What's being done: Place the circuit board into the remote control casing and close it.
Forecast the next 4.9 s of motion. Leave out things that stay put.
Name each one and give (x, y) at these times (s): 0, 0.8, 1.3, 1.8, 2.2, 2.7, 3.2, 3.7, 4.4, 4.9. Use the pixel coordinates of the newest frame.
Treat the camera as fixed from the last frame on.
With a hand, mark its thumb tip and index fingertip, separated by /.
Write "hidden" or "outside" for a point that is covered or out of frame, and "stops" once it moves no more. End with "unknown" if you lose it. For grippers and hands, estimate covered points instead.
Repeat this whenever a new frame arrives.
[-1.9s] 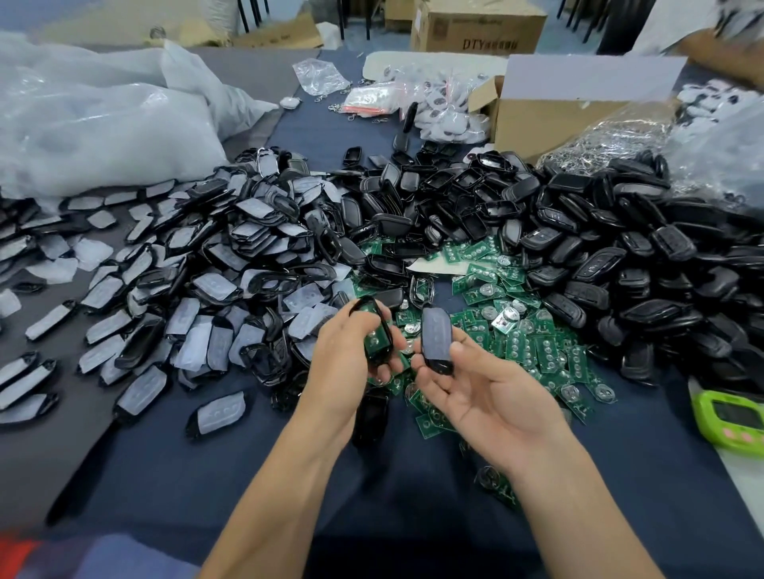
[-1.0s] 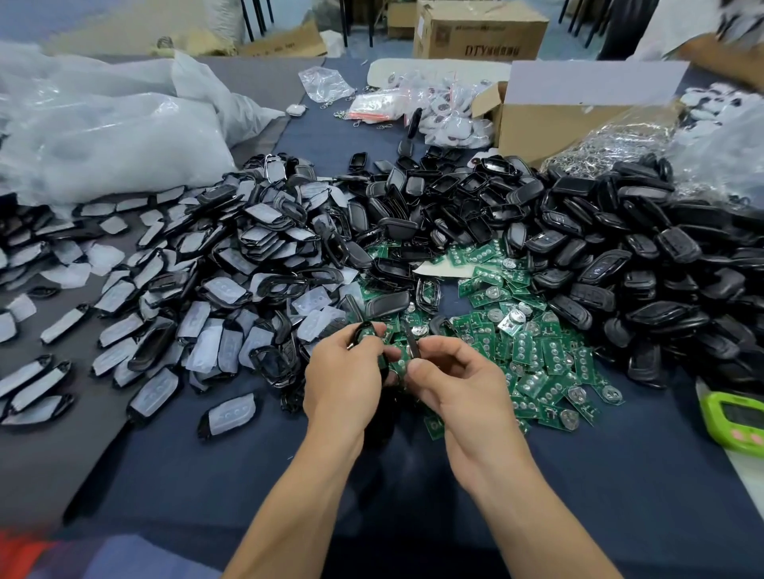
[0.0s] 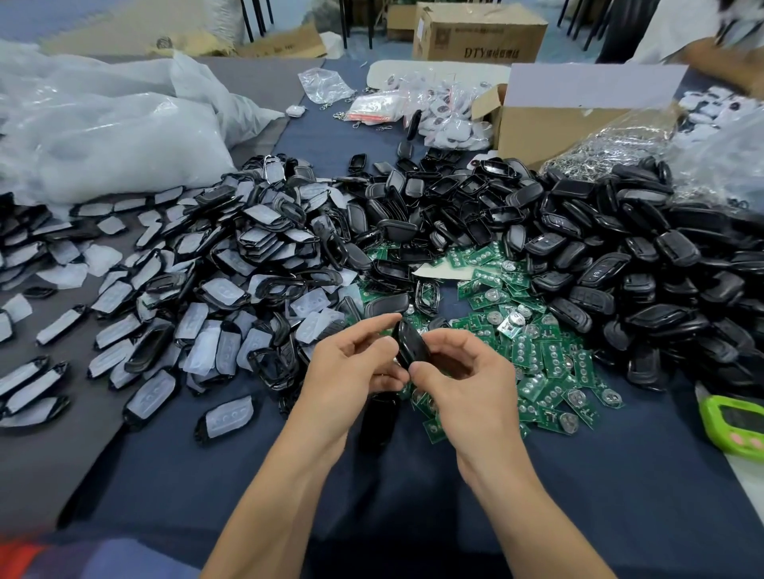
black remote casing with circuit board: (403, 345) (401, 343) (403, 344) (408, 346) (409, 344) (421, 354) (416, 354) (421, 329) (408, 333) hidden
black remote cover with grey pad: (413, 344) (408, 343) (409, 344) (416, 347) (416, 344) (427, 355) (418, 355) (423, 329) (410, 333) hidden
left hand: (390, 345)/(400, 318) (397, 335)/(402, 323) (416, 346)/(412, 315) (422, 350)/(416, 317) (407, 345)/(416, 315) (394, 332)/(409, 328) (405, 337)/(419, 328) (402, 323)/(412, 304) (385, 292)/(429, 318) (360, 299)/(378, 293)
right hand: (409, 368)/(418, 342) (402, 373)/(414, 348) (404, 380)/(414, 356) (409, 377)/(410, 338) (408, 373)/(409, 336) (416, 368)/(410, 329) (416, 356)/(415, 334) (426, 334)/(426, 320) (399, 352)/(394, 355) (487, 285)/(495, 264)

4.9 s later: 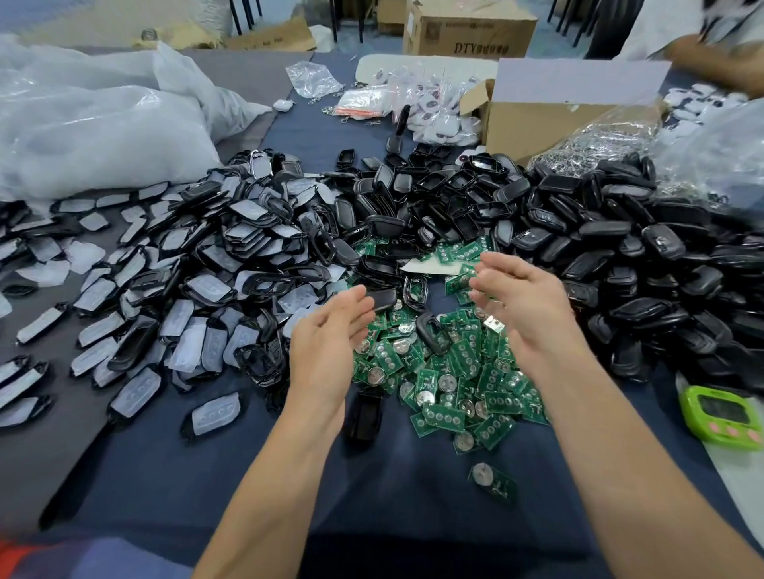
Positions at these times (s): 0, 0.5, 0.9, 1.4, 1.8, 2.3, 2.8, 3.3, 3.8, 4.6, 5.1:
black remote casing: hidden (378, 268) (395, 265) (388, 312) (386, 324) (380, 317) (378, 322) (393, 321) (392, 324) (394, 340) (241, 304)
green circuit board: hidden hidden (440, 293) (449, 312) (405, 324) (424, 332) (404, 330) (409, 316) (402, 330) (394, 346) (241, 303)
left hand: (346, 294)/(364, 288) (350, 278)/(370, 235) (375, 253)/(389, 247) (374, 323)/(394, 305) (396, 343)/(401, 288) (382, 328)/(374, 304) (384, 351)/(389, 303) (389, 347)/(384, 318) (395, 357)/(406, 321) (382, 359)/(396, 342) (255, 323)/(249, 297)
right hand: (472, 279)/(481, 258) (447, 275)/(437, 273) (430, 296)/(427, 294) (419, 310)/(423, 306) (411, 336)/(411, 315) (418, 327)/(426, 329) (409, 337)/(421, 320) (417, 316)/(422, 303) (411, 321)/(408, 317) (396, 343)/(401, 341) (316, 314)/(303, 316)

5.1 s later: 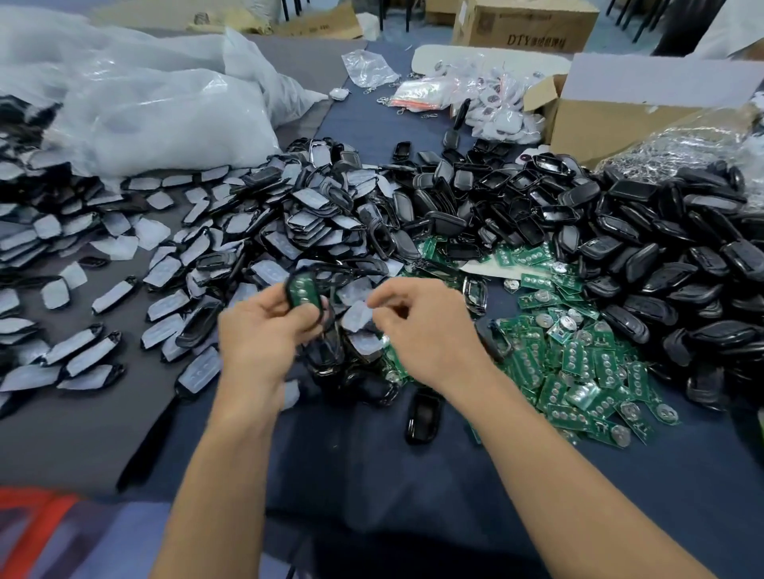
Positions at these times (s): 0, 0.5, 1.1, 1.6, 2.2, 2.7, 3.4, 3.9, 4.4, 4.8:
black remote casing: (304, 294) (227, 303) (365, 317) (445, 324) (410, 324) (420, 320) (424, 311) (429, 317) (426, 315) (439, 320)
green circuit board: (304, 293) (225, 299) (365, 314) (447, 323) (412, 317) (421, 317) (425, 304) (431, 308) (426, 306) (440, 318)
black remote cover with grey pad: hidden hidden (420, 319) (473, 349) (477, 341) (459, 335) (455, 333) (464, 322) (476, 320) (480, 328)
left hand: (317, 314)/(312, 287) (240, 315)/(234, 297) (374, 334)/(386, 308) (455, 336)/(475, 319) (415, 338)/(435, 325) (420, 332)/(445, 315) (431, 325)/(444, 312) (437, 327)/(457, 321) (432, 324)/(451, 307) (441, 322)/(453, 309)
right hand: (379, 309)/(366, 310) (292, 319)/(306, 304) (423, 316)/(424, 311) (469, 349)/(454, 334) (490, 345)/(485, 318) (466, 348)/(460, 326) (490, 335)/(473, 334) (460, 330)/(459, 309) (480, 321)/(461, 311) (486, 326)/(472, 325)

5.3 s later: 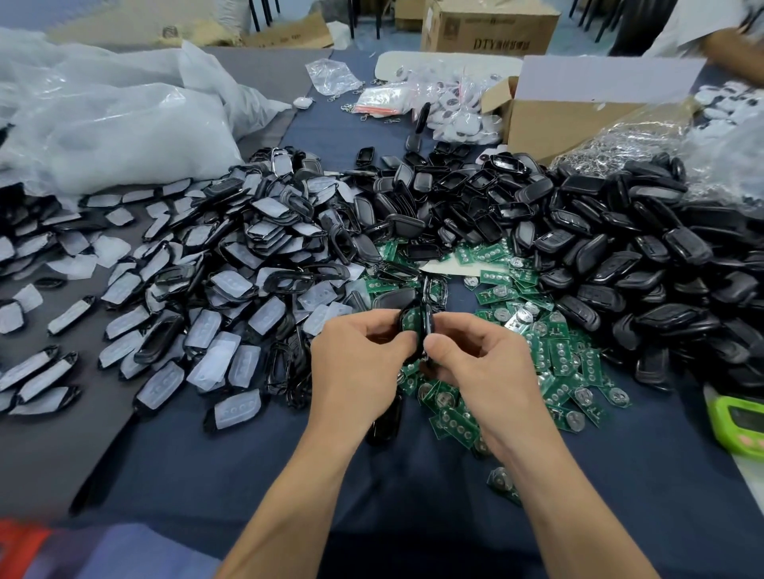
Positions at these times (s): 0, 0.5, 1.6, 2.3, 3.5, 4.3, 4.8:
black remote casing: (412, 328) (418, 326) (422, 335) (429, 344) hidden hidden hidden
black remote cover with grey pad: (426, 325) (425, 325) (427, 338) (433, 344) hidden hidden hidden
left hand: (421, 331)/(432, 307) (422, 357)/(443, 314) (422, 325)/(432, 320) (419, 321)/(445, 334) (381, 290)/(391, 254) (406, 277)/(420, 244) (419, 256)/(428, 248)
right hand: (423, 337)/(426, 315) (417, 343)/(424, 324) (436, 336)/(430, 329) (435, 353)/(428, 347) (446, 312)/(442, 302) (464, 317)/(464, 309) (464, 267)/(464, 275)

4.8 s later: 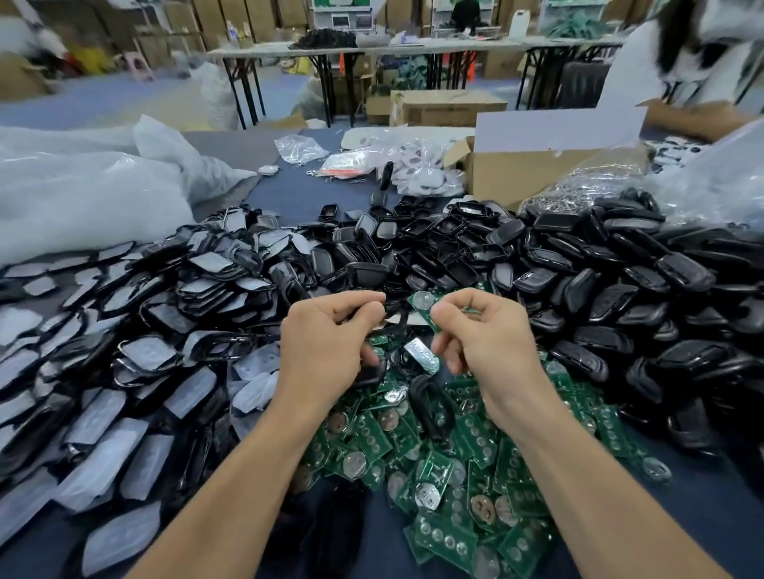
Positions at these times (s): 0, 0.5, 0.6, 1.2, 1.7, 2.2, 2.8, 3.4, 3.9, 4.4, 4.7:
black remote casing: hidden hidden hidden (371, 261) (397, 329) (402, 298) (377, 318) (400, 316) (401, 310) stops
green circuit board: (429, 307) (435, 329) (432, 333) (456, 308) (421, 315) (430, 307) (413, 317) stops
left hand: (379, 301)/(388, 289) (349, 306)/(361, 302) (355, 304)/(355, 295) (369, 257)/(376, 253) (397, 335)/(418, 315) (410, 310)/(409, 268) (387, 324)/(385, 313) (402, 323)/(404, 305) (401, 318)/(404, 301) (404, 313)/(412, 292) (407, 314)/(413, 292)
right hand: (435, 311)/(434, 319) (436, 311)/(434, 300) (436, 313)/(432, 307) (460, 316)/(455, 289) (424, 319)/(425, 312) (432, 313)/(432, 305) (425, 314)/(430, 313) (421, 313)/(428, 313) (423, 310)/(431, 313) (423, 310)/(429, 317) (422, 312)/(429, 319)

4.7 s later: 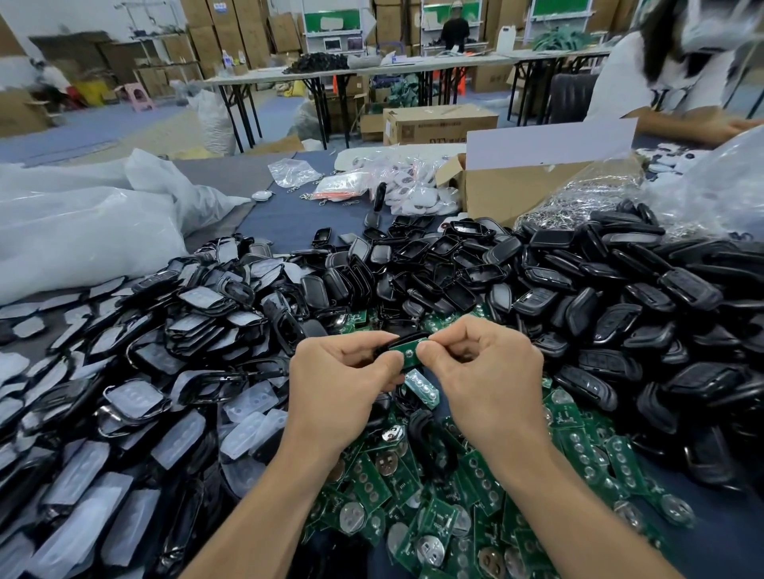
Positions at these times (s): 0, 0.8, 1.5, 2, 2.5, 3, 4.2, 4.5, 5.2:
black remote casing: (402, 344) (388, 347) (158, 314) (132, 318) (118, 317) (102, 319) (119, 313) (121, 313) (208, 306)
green circuit board: (407, 353) (392, 353) (153, 308) (125, 312) (109, 311) (98, 316) (116, 310) (117, 310) (213, 312)
black remote cover with grey pad: hidden hidden hidden hidden hidden hidden (272, 378) (261, 386) (284, 329)
left hand: (403, 348)/(407, 328) (390, 349)/(408, 334) (163, 313)/(159, 310) (134, 316)/(133, 313) (121, 316)/(124, 313) (104, 318)/(106, 317) (119, 314)/(125, 308) (122, 313)/(124, 310) (213, 308)/(222, 295)
right hand: (418, 344)/(426, 353) (407, 350)/(407, 348) (255, 395)/(243, 395) (238, 407)/(242, 393) (211, 394)/(223, 396) (182, 441)/(203, 433) (278, 381)/(265, 354) (291, 387)/(247, 366) (287, 343)/(271, 333)

